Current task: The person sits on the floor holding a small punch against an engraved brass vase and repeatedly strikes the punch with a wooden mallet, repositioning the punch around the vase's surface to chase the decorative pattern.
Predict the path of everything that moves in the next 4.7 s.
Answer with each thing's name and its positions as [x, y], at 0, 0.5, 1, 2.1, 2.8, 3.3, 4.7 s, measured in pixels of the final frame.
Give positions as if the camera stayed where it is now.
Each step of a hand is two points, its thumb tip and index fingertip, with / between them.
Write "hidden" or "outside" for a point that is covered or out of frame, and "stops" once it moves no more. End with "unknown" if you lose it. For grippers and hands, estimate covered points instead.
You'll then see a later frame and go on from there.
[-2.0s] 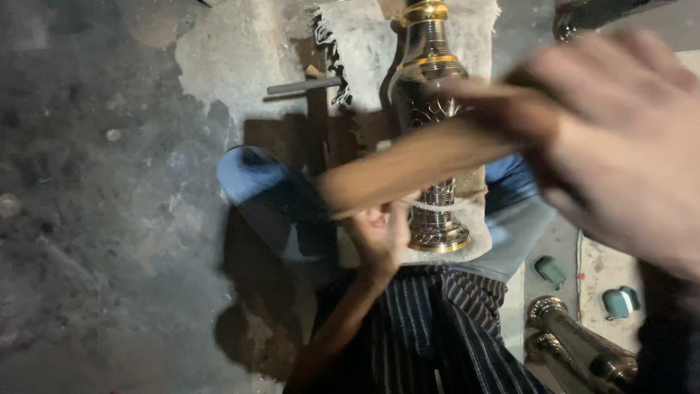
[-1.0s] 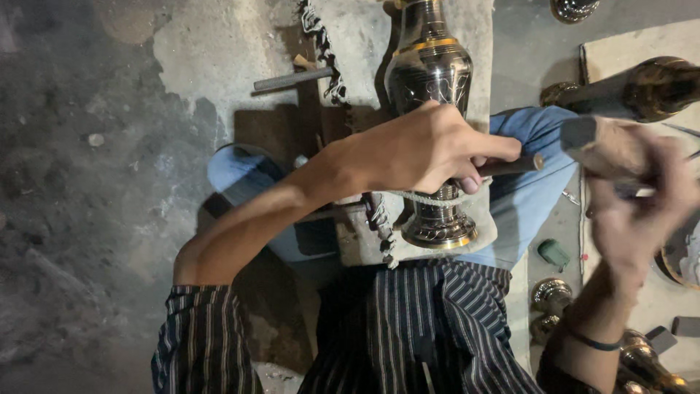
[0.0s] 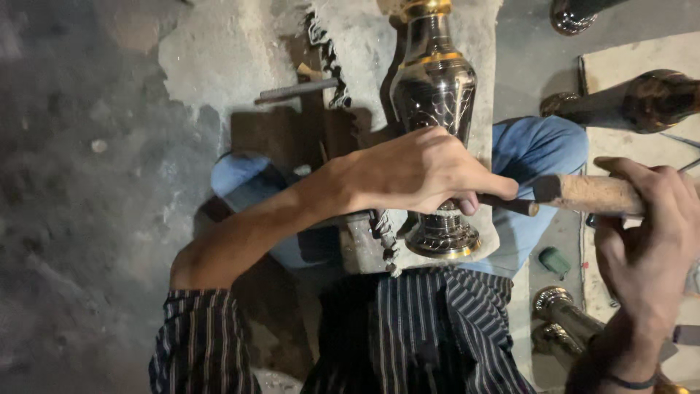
wooden mallet stick: [607, 196] [602, 218] [571, 208] [674, 198] [542, 127] [454, 128] [357, 86]
small metal punch: [494, 201] [497, 207] [496, 193] [482, 186] [439, 162] hidden [393, 174]
left hand: [476, 198]/[516, 191] [477, 197]/[511, 194] [470, 184]/[516, 186] [449, 185]/[489, 177] [425, 185]/[452, 167] [426, 170]/[432, 173] [415, 177]/[398, 172]
right hand: [604, 209]/[635, 169] [606, 222]/[632, 201] [552, 217]/[584, 181] [627, 202]/[640, 186] [584, 142]/[561, 79] [524, 120]/[479, 68] [445, 19]/[303, 0]

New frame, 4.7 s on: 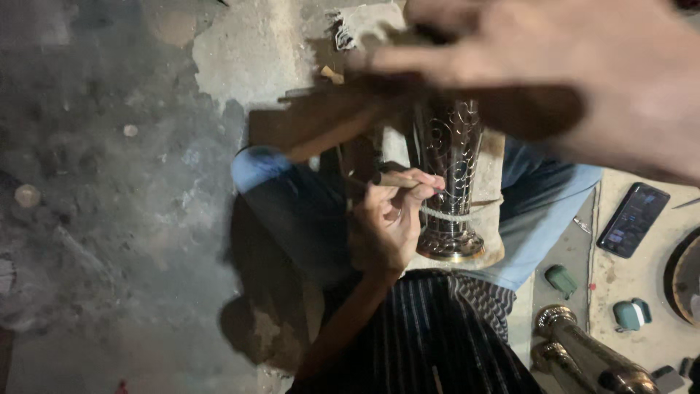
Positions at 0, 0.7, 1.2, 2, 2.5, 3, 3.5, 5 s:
wooden mallet stick: [377, 107] [372, 112] [384, 145] [535, 180] [639, 161] [546, 156] [520, 146] [662, 135]
small metal punch: [405, 182] [410, 180] [406, 181] [457, 184] [476, 185] [464, 184] [450, 186] [482, 184]
left hand: [424, 186]/[409, 180] [423, 185]/[421, 187] [418, 185]/[412, 181] [451, 191]/[463, 180] [459, 185]/[481, 173] [449, 187]/[465, 187] [448, 187]/[464, 187] [450, 190]/[483, 170]
right hand: [454, 58]/[338, 36] [476, 80]/[373, 60] [436, 102]/[371, 96] [501, 166]/[539, 146] [614, 161]/[633, 134] [588, 168]/[564, 107] [567, 168]/[549, 115] [616, 179]/[613, 132]

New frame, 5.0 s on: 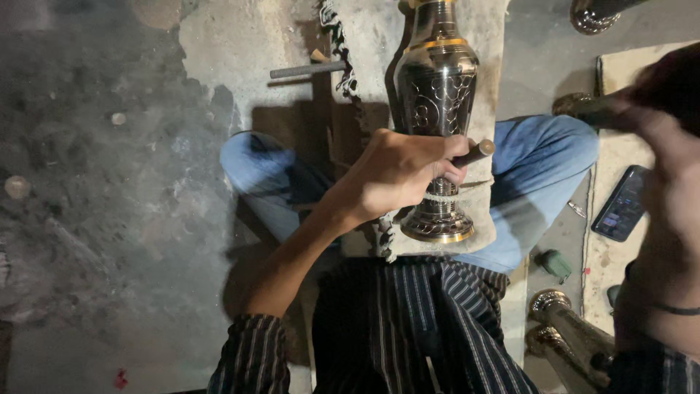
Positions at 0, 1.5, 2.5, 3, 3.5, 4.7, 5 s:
wooden mallet stick: [662, 93] [641, 190] [659, 117] [637, 49] [453, 57] [526, 38] [437, 77]
small metal punch: [470, 156] [485, 193] [446, 140] [429, 139] [417, 134] [409, 129] [410, 129]
left hand: [438, 165]/[471, 141] [454, 185]/[497, 186] [433, 149]/[446, 133] [424, 141]/[434, 138] [422, 146]/[423, 146] [417, 139]/[416, 145] [417, 137]/[415, 146]
right hand: [612, 145]/[609, 92] [590, 190]/[615, 169] [600, 127]/[612, 105] [571, 98]/[542, 66] [565, 85]/[509, 15] [549, 74]/[571, 10] [523, 63]/[498, 9]

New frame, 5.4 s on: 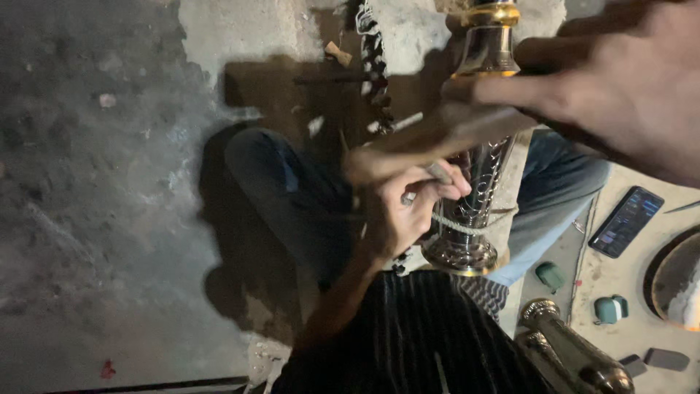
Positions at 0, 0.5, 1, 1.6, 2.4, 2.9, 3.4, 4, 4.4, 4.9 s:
wooden mallet stick: [454, 134] [427, 141] [405, 141] [472, 122] [607, 84] [668, 165] [588, 120] [409, 100] [402, 129] [378, 147]
small metal punch: [440, 174] [421, 184] [415, 185] [415, 183] [488, 159] [502, 186] [485, 171] [444, 163] [429, 164] [419, 174]
left hand: [445, 179]/[451, 179] [436, 185]/[430, 183] [437, 189]/[422, 181] [439, 184]/[424, 180] [480, 172]/[494, 137] [456, 187]/[498, 172] [466, 178]/[486, 164] [452, 166]/[457, 179] [438, 166]/[438, 164] [436, 175]/[433, 173]
right hand: [525, 102]/[465, 46] [478, 103]/[439, 66] [538, 109]/[450, 88] unknown

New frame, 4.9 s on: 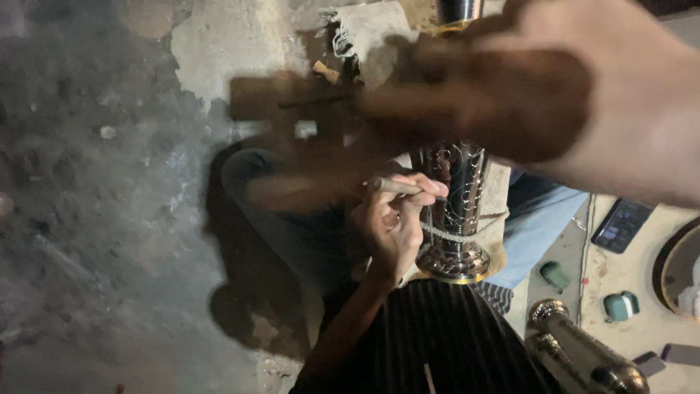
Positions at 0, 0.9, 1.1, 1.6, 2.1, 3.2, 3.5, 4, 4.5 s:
wooden mallet stick: [361, 164] [338, 164] [346, 160] [482, 138] [612, 175] [615, 180] [622, 151] [589, 89] [407, 94]
small metal punch: [405, 188] [403, 187] [405, 182] [442, 174] [482, 162] [502, 186] [500, 182] [465, 163] [433, 164]
left hand: [421, 188]/[418, 186] [426, 188]/[416, 184] [421, 184]/[420, 182] [445, 181]/[454, 183] [485, 191]/[489, 169] [469, 178]/[513, 164] [462, 178]/[502, 165] [453, 177]/[472, 167] [439, 171]/[449, 176]
right hand: [479, 122]/[444, 103] [452, 111]/[356, 108] [496, 112]/[411, 100] [581, 137]/[518, 72] [548, 171]/[570, 173] [651, 207]/[670, 169] [647, 182]/[634, 111] [604, 137]/[583, 77] [542, 109]/[476, 74]

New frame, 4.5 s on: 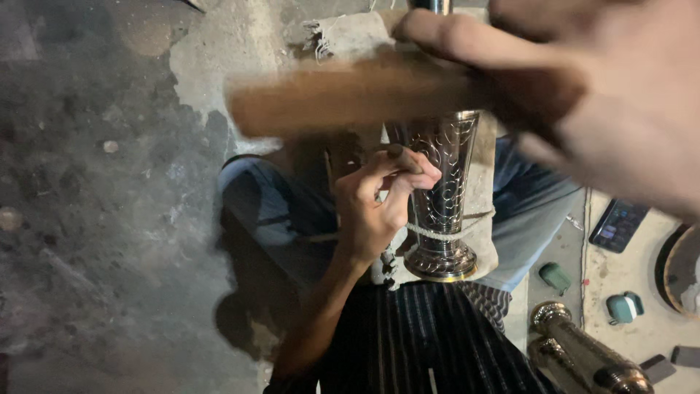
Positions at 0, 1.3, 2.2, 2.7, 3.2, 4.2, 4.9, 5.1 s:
wooden mallet stick: [377, 96] [410, 118] [538, 148] [562, 193] [595, 197] [629, 74] [502, 97] [624, 51]
small metal punch: [409, 162] [419, 161] [463, 165] [511, 159] [515, 190] [475, 156] [427, 163] [419, 164]
left hand: [415, 168]/[424, 173] [428, 169]/[430, 162] [450, 169]/[470, 158] [491, 167]/[529, 151] [478, 162]/[549, 167] [452, 172]/[482, 152] [442, 172]/[437, 156] [440, 172]/[435, 166]
right hand: [505, 106]/[439, 75] [545, 100]/[447, 76] [570, 179]/[591, 114] [509, 165]/[524, 169] [575, 186]/[649, 161] [583, 146]/[590, 54] [557, 128]/[546, 37] [566, 115]/[553, 42]

